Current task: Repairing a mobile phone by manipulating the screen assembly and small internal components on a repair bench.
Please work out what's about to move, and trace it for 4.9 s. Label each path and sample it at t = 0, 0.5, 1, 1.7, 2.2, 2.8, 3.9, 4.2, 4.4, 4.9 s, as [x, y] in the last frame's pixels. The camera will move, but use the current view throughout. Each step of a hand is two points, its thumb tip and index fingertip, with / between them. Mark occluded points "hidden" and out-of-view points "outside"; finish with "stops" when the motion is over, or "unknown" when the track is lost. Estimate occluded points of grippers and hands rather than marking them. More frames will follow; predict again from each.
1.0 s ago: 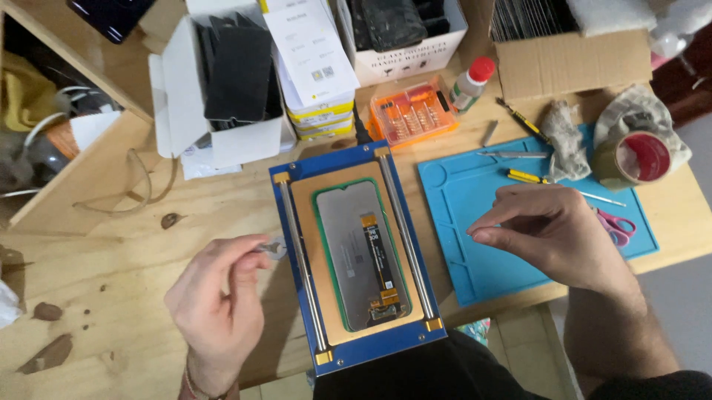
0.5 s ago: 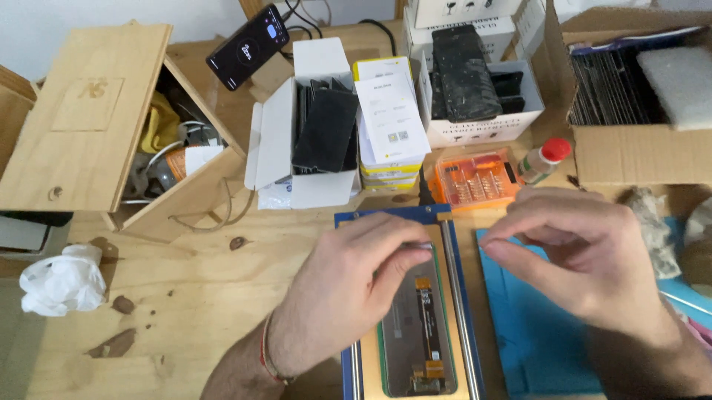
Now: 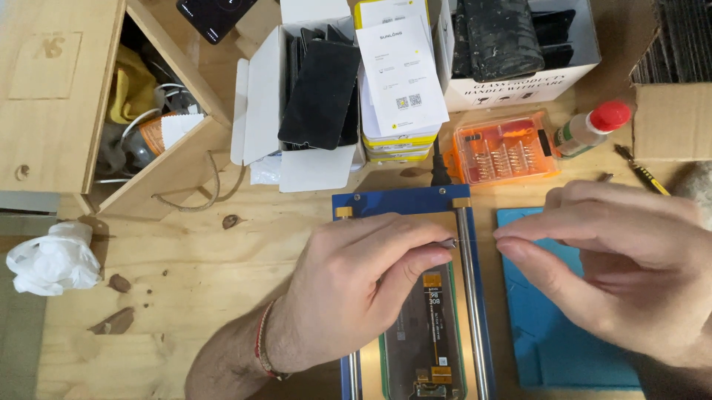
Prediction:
small silver metal tool handle: [446, 243] [447, 243] [447, 245] [448, 244] [444, 244] [448, 245] [453, 250] [451, 248] [448, 253] [451, 263]
left hand: [444, 250]/[449, 234] [447, 248]/[448, 236] [453, 250]/[450, 236] [448, 248]/[451, 237] [445, 248]/[446, 234] [450, 251]/[450, 236] [453, 254]/[452, 241] [455, 258]/[411, 228] [454, 258]/[393, 257] [469, 273]/[385, 275]
right hand: [503, 245]/[501, 232] [491, 254]/[491, 246] [485, 247]/[483, 242] [489, 196]/[448, 195] [494, 211]/[477, 209] [493, 220]/[489, 207] [488, 213]/[479, 232] [499, 202]/[481, 227] [491, 219]/[478, 235] [494, 241]/[491, 249]

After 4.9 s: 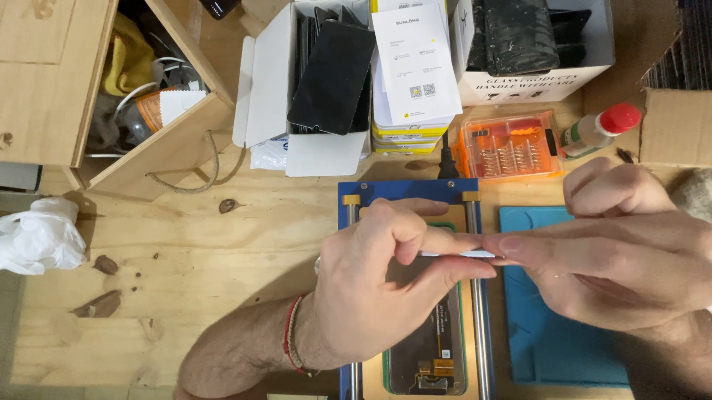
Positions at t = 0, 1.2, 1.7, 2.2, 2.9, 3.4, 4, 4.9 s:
small silver metal tool handle: [469, 253] [496, 254] [490, 257] [492, 259] [504, 258] [509, 275] [497, 269] [493, 243]
left hand: [488, 263]/[404, 262] [470, 252]/[475, 243] [463, 254]/[457, 264] [476, 257]/[474, 253] [480, 257]/[488, 259] [500, 278]/[487, 258] [486, 269]/[481, 258] [476, 251]/[494, 245]
right hand: [512, 233]/[510, 241] [528, 252]/[525, 242] [513, 251]/[517, 248] [520, 242]/[525, 252] [532, 240]/[534, 246] [525, 272]/[532, 264] [521, 267]/[524, 259] [523, 208]/[506, 215]

